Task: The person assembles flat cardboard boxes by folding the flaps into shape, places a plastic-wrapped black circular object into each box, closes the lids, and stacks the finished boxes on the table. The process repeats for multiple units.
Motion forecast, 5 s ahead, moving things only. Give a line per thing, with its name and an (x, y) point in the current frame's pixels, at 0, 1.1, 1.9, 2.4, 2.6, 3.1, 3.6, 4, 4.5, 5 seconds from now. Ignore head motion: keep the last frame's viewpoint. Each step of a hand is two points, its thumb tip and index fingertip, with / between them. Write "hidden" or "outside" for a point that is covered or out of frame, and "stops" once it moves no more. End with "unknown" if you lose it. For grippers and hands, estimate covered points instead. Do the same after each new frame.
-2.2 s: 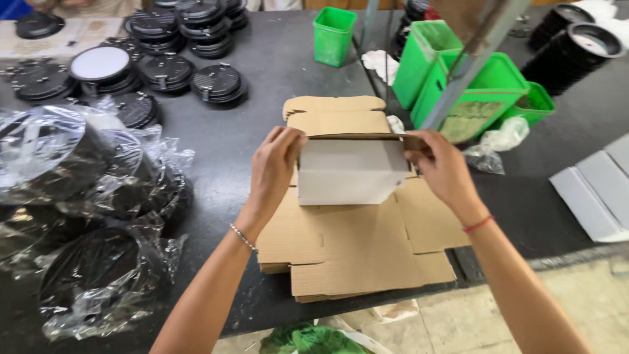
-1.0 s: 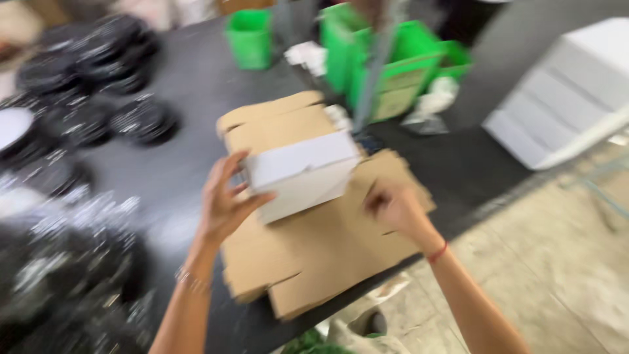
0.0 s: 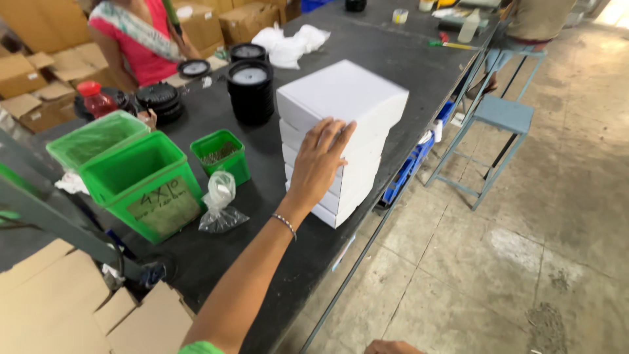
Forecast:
white and brown folding cardboard box: (69, 320) (69, 320) outside (122, 331) (122, 326) outside (115, 349) outside outside (133, 346)
left hand: (347, 161)/(355, 122) outside outside outside outside outside outside outside outside outside
right hand: outside (221, 344)/(232, 297) (222, 317)/(222, 306) (247, 252)/(248, 247) (256, 240)/(255, 229) (238, 281)/(232, 280) (231, 284)/(231, 284) outside/(179, 340) outside (155, 305)/(152, 307)

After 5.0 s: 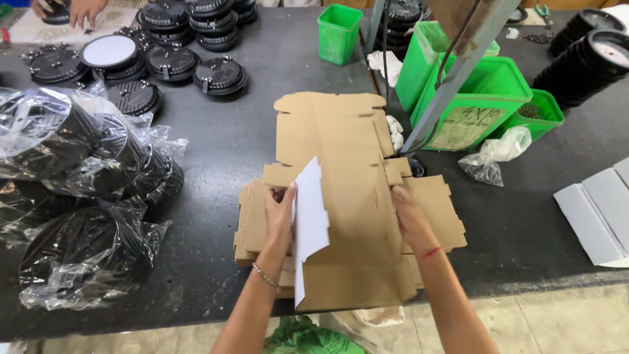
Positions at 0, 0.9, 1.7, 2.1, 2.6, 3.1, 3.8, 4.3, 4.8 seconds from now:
white and brown folding cardboard box: (344, 202) (335, 214) (336, 216) (341, 212) (344, 209) (352, 199) (352, 206) (339, 203) (327, 201)
left hand: (295, 185)/(279, 180) (271, 150)/(286, 167) (304, 286)/(300, 256) (241, 245)/(246, 226) (283, 156)/(307, 161) (276, 168)/(294, 173) (317, 209)/(299, 183) (301, 214)/(282, 204) (280, 209)/(269, 196)
right hand: (389, 191)/(381, 190) (386, 178)/(379, 171) (345, 312)/(346, 289) (371, 277)/(358, 267) (371, 273)/(359, 262) (363, 269)/(350, 258) (357, 272)/(343, 264) (348, 273)/(333, 265) (331, 272)/(326, 269)

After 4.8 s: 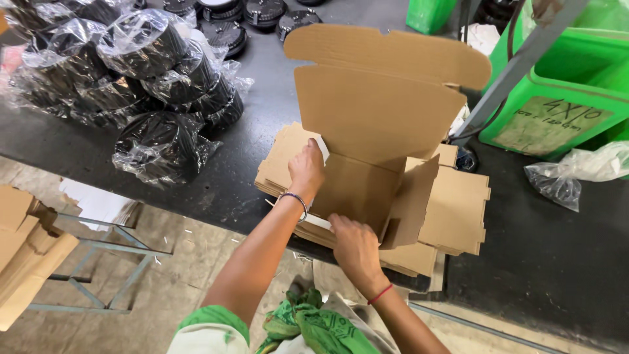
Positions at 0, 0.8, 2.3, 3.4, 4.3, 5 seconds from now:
white and brown folding cardboard box: (366, 172) (364, 170) (372, 174) (366, 172) (353, 163) (359, 162)
plastic-wrapped black round object: (160, 148) (160, 148) (160, 148) (213, 138) (333, 173) (333, 173)
left hand: (317, 164)/(311, 149) (310, 181)/(303, 155) (375, 218)/(377, 198) (200, 191)/(195, 178) (385, 186)/(395, 180) (412, 186)/(417, 200)
right hand: (337, 230)/(333, 225) (335, 224)/(330, 216) (399, 214)/(420, 208) (417, 200)/(432, 186) (408, 220)/(423, 194) (398, 227)/(418, 202)

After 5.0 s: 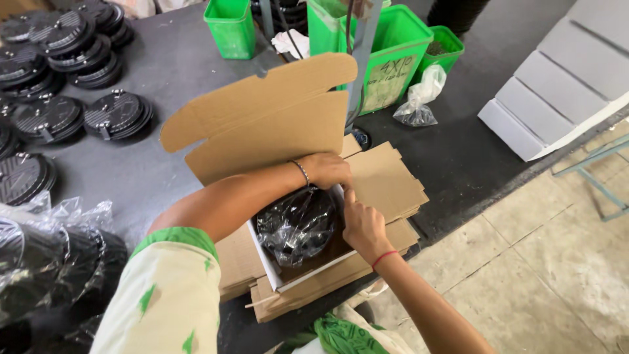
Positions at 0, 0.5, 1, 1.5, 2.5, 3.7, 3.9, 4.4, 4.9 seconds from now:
white and brown folding cardboard box: (290, 197) (294, 197) (297, 202) (296, 198) (312, 235) (287, 172) (288, 168) (285, 168) (281, 169)
left hand: (335, 182)/(347, 189) (343, 186)/(344, 189) (280, 163)/(274, 149) (222, 147)/(200, 137) (290, 308)/(268, 251) (223, 161)/(222, 157) (215, 120)/(207, 140) (217, 119)/(211, 146) (221, 133)/(218, 134)
right hand: (354, 221)/(352, 191) (356, 220)/(355, 189) (357, 171)/(361, 151) (324, 131)/(330, 114) (379, 238)/(348, 207) (344, 121)/(336, 113) (333, 94)/(345, 104) (327, 94)/(339, 104) (336, 106)/(335, 99)

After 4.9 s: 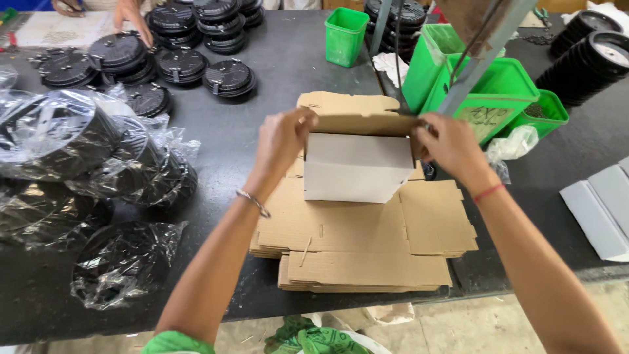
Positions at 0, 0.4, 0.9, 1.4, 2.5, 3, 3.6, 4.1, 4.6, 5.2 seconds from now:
white and brown folding cardboard box: (356, 164) (361, 167) (360, 166) (356, 165) (347, 175) outside outside outside outside hidden
left hand: (314, 118)/(310, 118) (318, 173)/(311, 132) (307, 162)/(310, 152) (327, 244)/(333, 229) (347, 196)/(361, 142) outside outside outside (556, 249)/(545, 201) (292, 238)/(273, 230)
right hand: (419, 131)/(420, 124) (410, 176)/(422, 133) (413, 167)/(413, 157) (412, 162)/(414, 152) (393, 313)/(387, 301) (544, 344)/(534, 333) outside outside outside (457, 242)/(479, 231)

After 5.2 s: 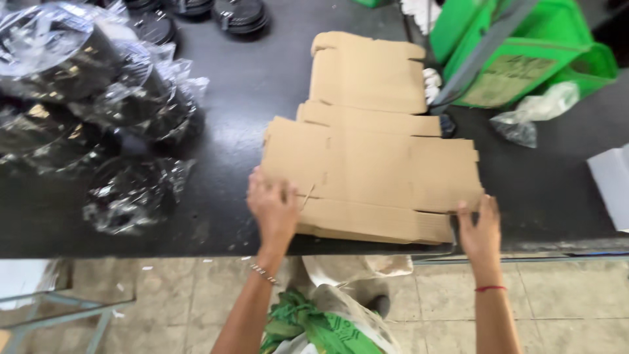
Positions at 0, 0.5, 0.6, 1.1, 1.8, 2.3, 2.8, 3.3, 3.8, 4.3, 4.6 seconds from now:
flat brown cardboard box blank: (369, 162) (369, 162) (369, 162) (369, 162) (368, 163) (379, 154) (357, 144) (346, 164) (348, 168) (356, 168) (350, 163)
left hand: (293, 186)/(275, 177) (273, 182)/(265, 168) (264, 178)/(263, 167) (271, 188)/(253, 166) (274, 192)/(251, 168) (261, 199)/(266, 185) (275, 189)/(280, 184) (348, 218)/(338, 180) (325, 209)/(312, 181) (314, 148)/(297, 138) (322, 153)/(322, 131)
right hand: (461, 203)/(486, 194) (318, 205)/(332, 173) (297, 246)/(295, 212) (441, 210)/(484, 201) (467, 207)/(484, 196) (485, 193)/(485, 191) (449, 199)/(448, 189) (385, 205)/(395, 187) (339, 224)/(353, 199) (400, 158)/(398, 152) (380, 154)/(388, 134)

